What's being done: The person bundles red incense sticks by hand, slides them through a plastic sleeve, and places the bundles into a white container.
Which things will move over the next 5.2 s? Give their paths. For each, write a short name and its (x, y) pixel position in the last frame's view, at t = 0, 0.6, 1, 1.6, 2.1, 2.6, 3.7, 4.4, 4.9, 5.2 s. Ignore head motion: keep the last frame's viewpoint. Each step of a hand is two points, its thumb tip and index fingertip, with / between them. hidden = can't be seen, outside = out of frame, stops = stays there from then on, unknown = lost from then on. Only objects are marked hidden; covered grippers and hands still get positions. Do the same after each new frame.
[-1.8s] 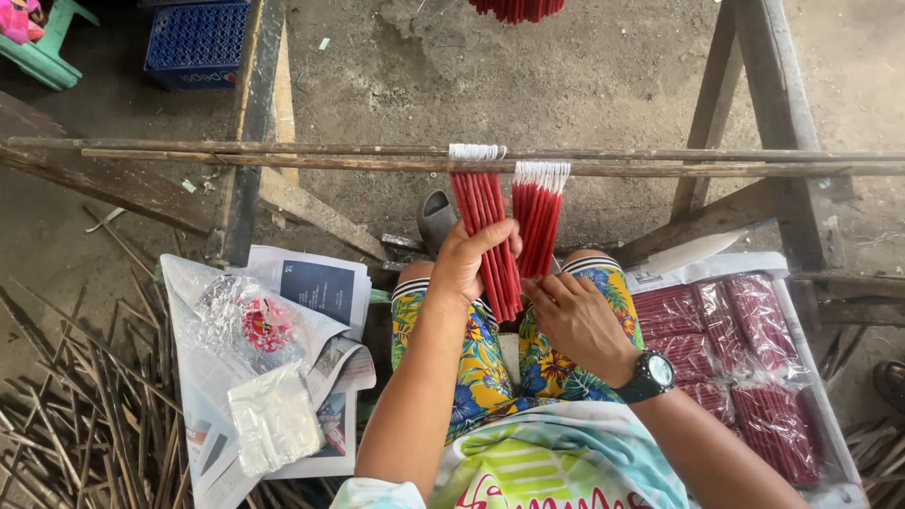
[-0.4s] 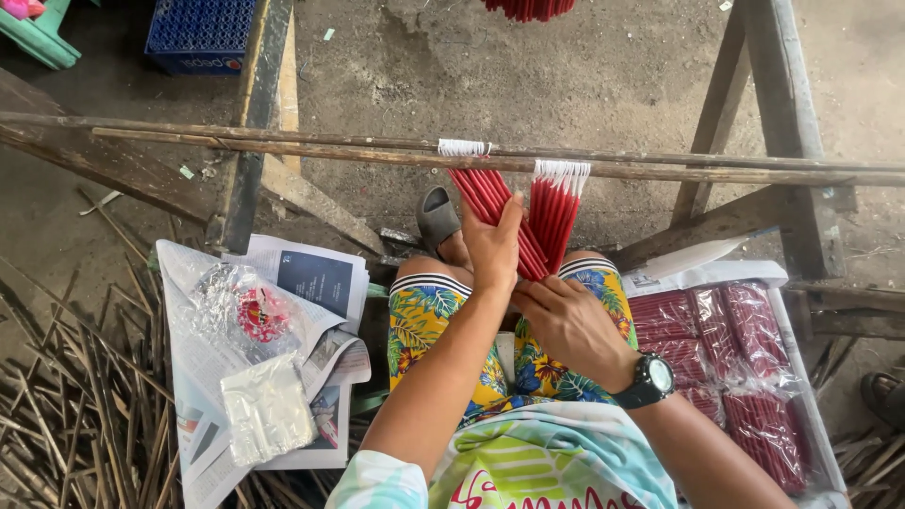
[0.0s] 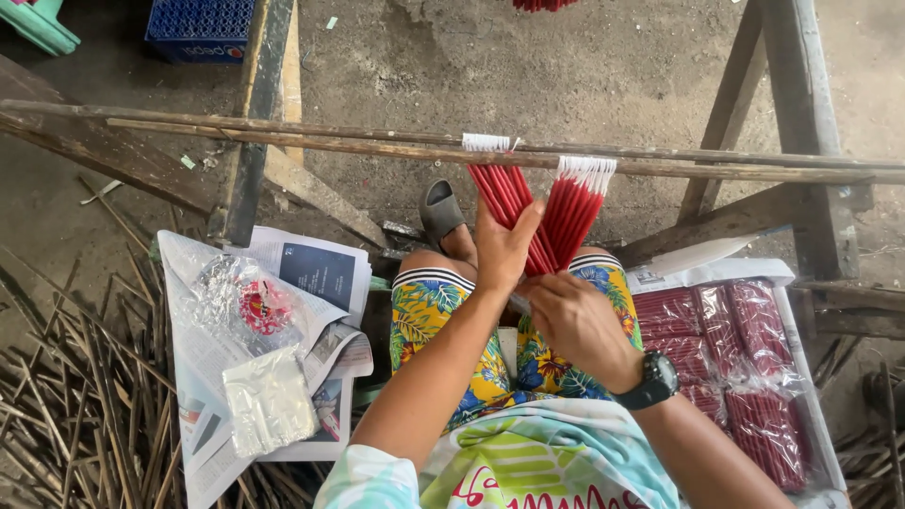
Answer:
bundle of red sticks with white tips: (523, 212) (535, 213) (539, 209) (551, 211) (554, 209) (551, 207) (563, 206) stops
clear plastic sleeve: (520, 301) (514, 297) (520, 288) (531, 285) (528, 281) (536, 283) hidden (541, 284) (535, 287) (527, 291)
left hand: (547, 207)/(515, 188) (525, 249)/(522, 198) (523, 242)/(528, 207) (536, 246)/(532, 212) (536, 252)/(534, 245) (567, 241)/(522, 237) (571, 239)/(533, 216) (555, 250)/(542, 237) (559, 257)/(535, 252) (552, 264)/(531, 257)
right hand: (533, 302)/(524, 301) (536, 299)/(535, 297) (532, 310)/(526, 305) (529, 324)/(524, 293) (528, 317)/(526, 292) (528, 321)/(523, 293) (535, 317)/(537, 303) (541, 309)/(538, 297) (535, 319)/(528, 302) (548, 303)/(538, 288)

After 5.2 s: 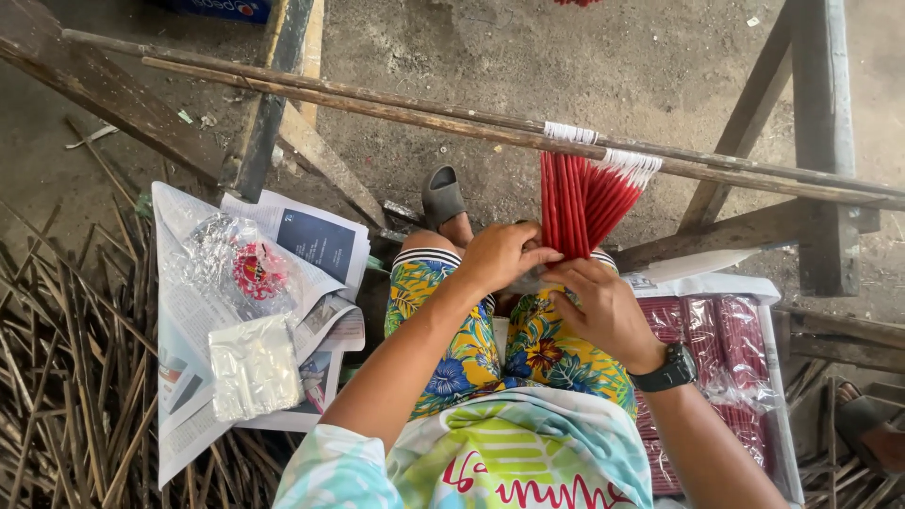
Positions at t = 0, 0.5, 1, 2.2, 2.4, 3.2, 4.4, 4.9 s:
bundle of red sticks with white tips: (583, 198) (578, 198) (579, 196) (580, 194) (578, 190) (577, 177) (610, 218) outside
clear plastic sleeve: (532, 280) (532, 278) hidden (522, 278) (522, 269) (538, 227) (628, 241) outside
long wooden rod: (488, 120) (488, 120) (488, 120) (488, 120) (488, 120) (488, 120) (547, 143) (450, 464)
long wooden rod: (546, 143) (546, 143) (546, 143) (546, 143) (546, 143) (546, 143) (579, 153) (525, 501)
left hand: (561, 255)/(539, 247) (556, 254)/(529, 256) (573, 247)/(534, 239) (524, 255)/(525, 257) (527, 250)/(526, 242) (529, 231)/(544, 179) (536, 172)/(501, 147) (490, 508)/(438, 449)
right hand: (552, 294)/(544, 278) (531, 306)/(525, 291) (534, 320)/(529, 300) (553, 275)/(551, 268) (555, 261)/(546, 250) (553, 220)/(549, 220) (731, 220)/(736, 208) outside

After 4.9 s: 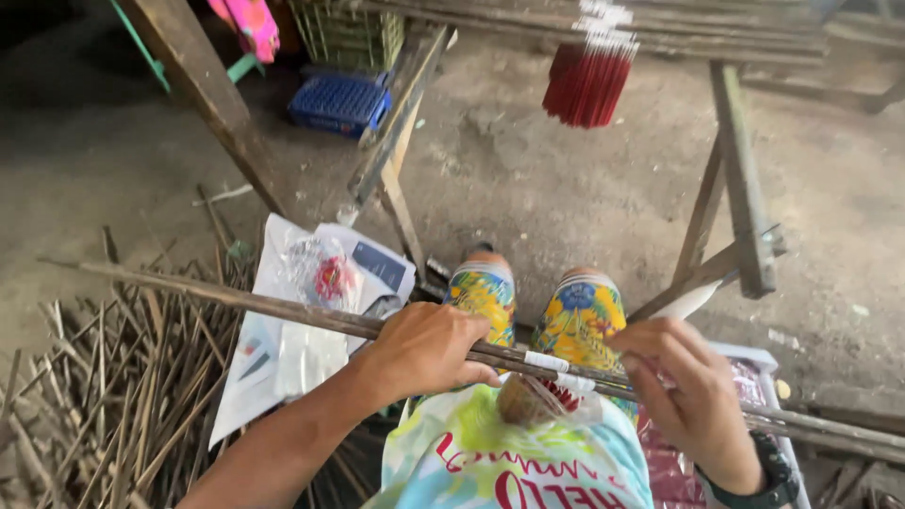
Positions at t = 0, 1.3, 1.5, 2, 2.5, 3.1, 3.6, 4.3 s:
bundle of red sticks with white tips: (544, 393) (512, 386) (530, 386) (516, 384) (508, 384) (517, 386) (528, 370) (554, 366)
clear plastic sleeve: (552, 400) (519, 390) (539, 388) (523, 386) (508, 388) (519, 390) (535, 371) (558, 368)
long wooden rod: (474, 349) (197, 283) outside hidden hidden hidden hidden hidden
long wooden rod: (523, 363) (509, 346) (530, 340) (481, 343) (445, 342) (332, 351) (176, 294) hidden
left hand: (499, 384)/(465, 346) (120, 277)/(122, 262) outside (400, 320)/(377, 290) (400, 337)/(382, 326) (286, 356)/(255, 362) outside (534, 371)/(540, 361)
right hand: (632, 356)/(611, 344) (539, 358)/(549, 347) (568, 353)/(576, 350) (532, 334)/(535, 336) (519, 373)/(523, 358) (528, 364)/(533, 342) (561, 364)/(561, 331) (589, 370)/(582, 333)

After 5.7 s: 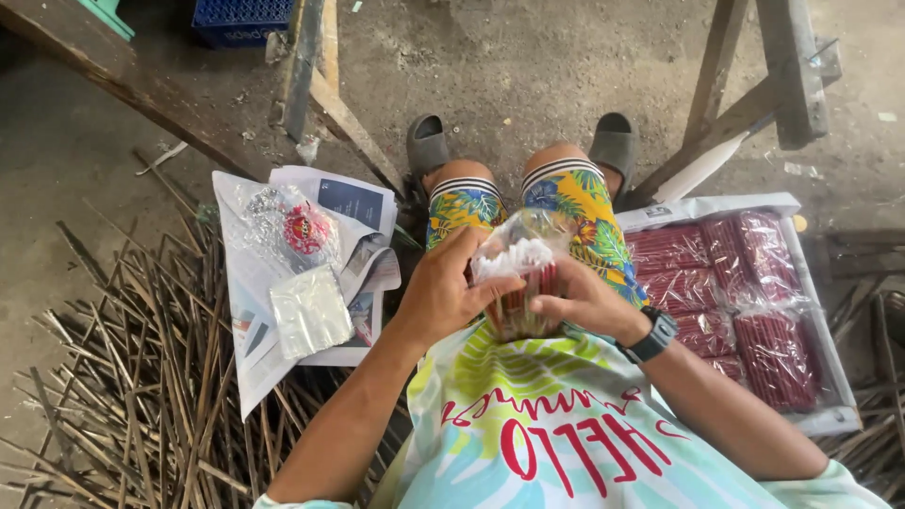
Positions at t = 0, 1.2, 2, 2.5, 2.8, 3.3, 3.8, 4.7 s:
bundle of red sticks with white tips: (520, 283) (539, 268) (750, 368) (842, 411) (785, 339) (692, 226) (674, 236) (676, 232)
clear plastic sleeve: (523, 269) (545, 259) (760, 366) (854, 413) (801, 341) (689, 228) (663, 238) (665, 233)
left hand: (523, 283)/(498, 250) (520, 267)/(526, 233) (530, 225)/(519, 222) (553, 223)/(539, 224) (557, 225)/(542, 225) (554, 216)/(537, 220) (546, 220)/(533, 220) (545, 209)/(532, 211)
right hand: (524, 314)/(521, 280) (523, 291)/(524, 278) unknown

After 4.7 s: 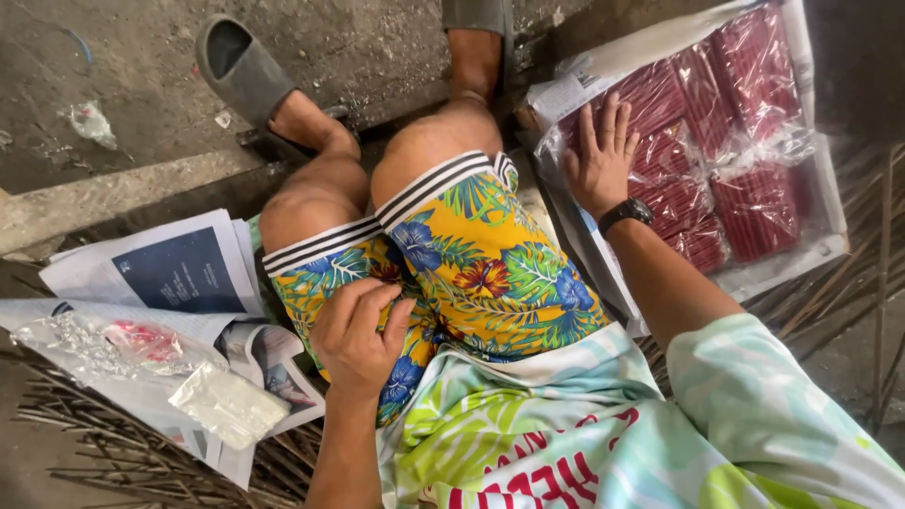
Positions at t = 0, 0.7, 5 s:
left hand: (411, 301)/(398, 289) (404, 296)/(395, 289) outside
right hand: (563, 149)/(586, 104) (586, 104)/(631, 70) (482, 42)/(552, 68)

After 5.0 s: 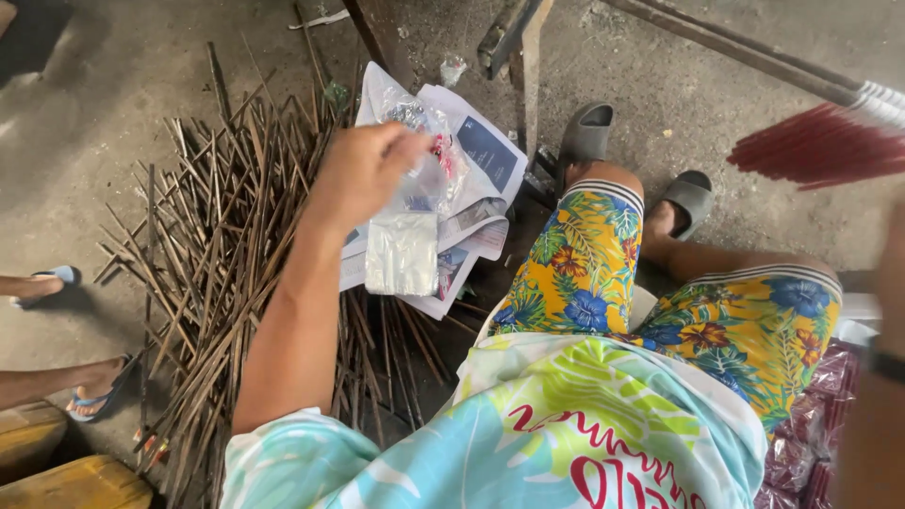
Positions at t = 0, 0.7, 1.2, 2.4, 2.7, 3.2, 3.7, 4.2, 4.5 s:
bundle of red sticks with white tips: (827, 146) (859, 162) stops
pair of long wooden rods: (764, 59) (858, 82) stops
clear plastic sleeve: hidden (643, 309) (627, 279) (714, 285) (702, 305) (753, 283) (743, 295) (710, 288) (665, 290)
left hand: (431, 144)/(430, 163) (658, 279)/(637, 276) (579, 190)/(567, 201) (702, 352)/(688, 323) (695, 313)/(677, 310) (476, 268)/(473, 223) (402, 291)/(405, 244) (415, 274)/(413, 224) (614, 331)/(609, 296)
right hand: (844, 218)/(871, 260) (655, 301)/(674, 289) (718, 327)/(706, 328) (726, 333)/(716, 333) (699, 335)/(720, 327) (804, 315)/(821, 323) (775, 308)/(785, 314) (744, 308)/(753, 315) (678, 317)/(684, 311)

